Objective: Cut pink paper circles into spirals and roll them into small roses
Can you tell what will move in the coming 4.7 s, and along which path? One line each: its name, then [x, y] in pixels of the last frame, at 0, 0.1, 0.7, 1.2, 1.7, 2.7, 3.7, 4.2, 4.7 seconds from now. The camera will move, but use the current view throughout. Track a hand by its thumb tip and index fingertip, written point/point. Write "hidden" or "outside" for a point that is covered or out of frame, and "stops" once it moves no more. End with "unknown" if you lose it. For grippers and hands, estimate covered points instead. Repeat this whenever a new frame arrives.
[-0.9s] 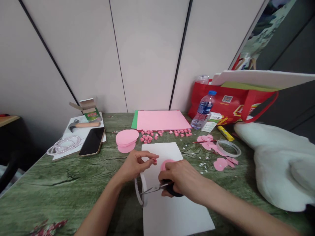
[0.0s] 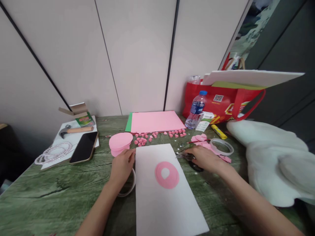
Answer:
black-handled scissors: [187, 161] [189, 159] [190, 156] stops
small pink paper rose: hidden hidden hidden [144, 155] [152, 159] [152, 159] [153, 159] [155, 161] [154, 161]
left hand: [133, 155]/[137, 151] [133, 154]/[137, 150] [132, 155]/[136, 148] [144, 155]/[147, 149] [152, 160]/[155, 156] [154, 161]/[155, 157] [152, 160]/[154, 155] [154, 162]/[157, 157] [154, 162]/[158, 160]

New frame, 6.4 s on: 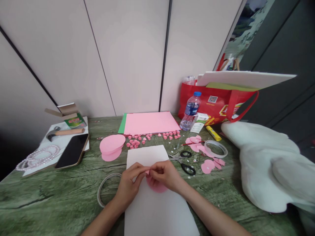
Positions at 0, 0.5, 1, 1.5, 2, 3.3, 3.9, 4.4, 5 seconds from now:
small pink paper rose: [147, 172] [147, 171] [143, 167] [142, 167] [145, 168] [146, 170] [145, 169] [160, 148] [153, 139]
left hand: [146, 172]/[154, 169] [147, 172]/[154, 168] [143, 167]/[145, 163] [142, 168]/[144, 163] [145, 169]/[148, 165] [147, 171]/[150, 164] [148, 172]/[148, 162] [140, 169]/[143, 159] [138, 170]/[142, 158]
right hand: [148, 172]/[149, 177] [148, 172]/[149, 178] [165, 149]/[165, 158] [152, 168]/[150, 165] [151, 171]/[147, 171] [150, 173]/[143, 168] [149, 172]/[144, 168] [158, 148]/[159, 148] [154, 141]/[154, 140]

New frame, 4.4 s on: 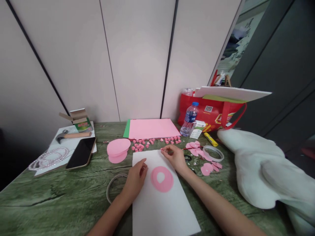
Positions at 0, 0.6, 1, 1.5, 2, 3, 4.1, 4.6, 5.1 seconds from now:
small pink paper rose: [164, 150] [157, 143] hidden hidden hidden hidden hidden hidden hidden
pink paper spiral: [162, 179] [162, 179] [162, 179] [162, 179] [162, 179] [166, 183] [155, 168] [145, 160] [146, 161]
left hand: [147, 168]/[149, 160] [144, 169]/[148, 160] [144, 169]/[148, 160] [144, 169]/[148, 160] [141, 162]/[141, 157] [151, 167]/[151, 161] [149, 164]/[147, 155] [142, 159]/[143, 156] [143, 158]/[145, 156]
right hand: [162, 151]/[163, 151] [157, 144]/[157, 144] [165, 138]/[162, 137] [161, 140]/[161, 137] [168, 140]/[165, 141] [169, 175]/[166, 174] [160, 163]/[159, 157] [169, 156]/[164, 154] [197, 171]/[182, 162]

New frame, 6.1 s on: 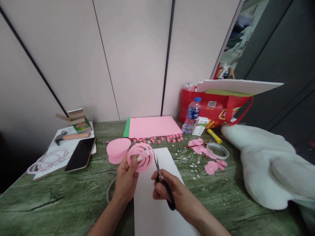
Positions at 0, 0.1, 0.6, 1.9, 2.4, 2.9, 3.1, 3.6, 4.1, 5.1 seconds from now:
black-handled scissors: [161, 182] [160, 180] [158, 176] [160, 178] [182, 173] [197, 161] stops
pink paper spiral: [140, 157] [141, 158] [142, 159] [142, 160] [143, 160] [145, 162] [147, 163] [160, 187] [155, 190] [155, 188]
left hand: [138, 157]/[139, 152] [138, 158]/[139, 151] [139, 158]/[135, 145] [139, 159]/[135, 146] [138, 158]/[137, 147] [140, 159]/[139, 148] [144, 160]/[142, 149] [158, 177]/[156, 165] [152, 167]/[155, 168] [152, 166]/[152, 167]
right hand: [156, 183]/[154, 181] [154, 181]/[154, 180] [151, 179]/[153, 181] [152, 180]/[156, 185] [180, 178]/[179, 172] [174, 161]/[170, 159] [159, 161]/[156, 159] [157, 165]/[158, 167] [155, 167]/[156, 163] [156, 167]/[155, 170]

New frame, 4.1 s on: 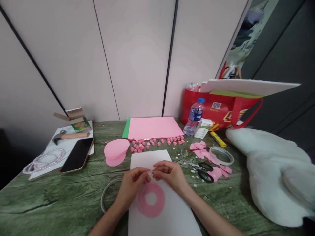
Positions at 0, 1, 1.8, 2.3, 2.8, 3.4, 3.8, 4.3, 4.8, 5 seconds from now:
right hand: [153, 173]/[154, 168] [153, 173]/[153, 175] [154, 178]/[152, 176] [154, 178]/[152, 177] [154, 177]/[152, 176] [154, 180]/[154, 175] [155, 177]/[153, 167] [155, 174]/[153, 166] [156, 174]/[155, 164] [156, 174]/[156, 163]

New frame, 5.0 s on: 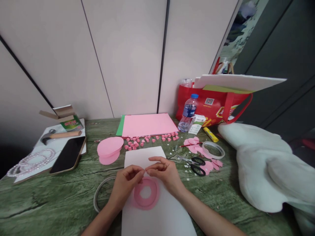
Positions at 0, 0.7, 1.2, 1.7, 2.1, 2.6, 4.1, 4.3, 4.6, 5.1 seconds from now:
left hand: [145, 171]/[146, 175] [147, 174]/[149, 176] [146, 172]/[147, 174] [146, 172]/[146, 173] [144, 171]/[145, 176] [147, 174]/[148, 182] [147, 173]/[147, 186] [145, 171]/[145, 185] [147, 175]/[152, 180] [145, 170]/[146, 182]
right hand: [148, 172]/[149, 160] [147, 177]/[150, 163] [148, 179]/[147, 163] [149, 170]/[149, 162] [149, 169]/[150, 161] [146, 181]/[149, 164] [145, 180]/[148, 175] [147, 175]/[143, 169] [152, 173]/[144, 170] [152, 165]/[151, 161]

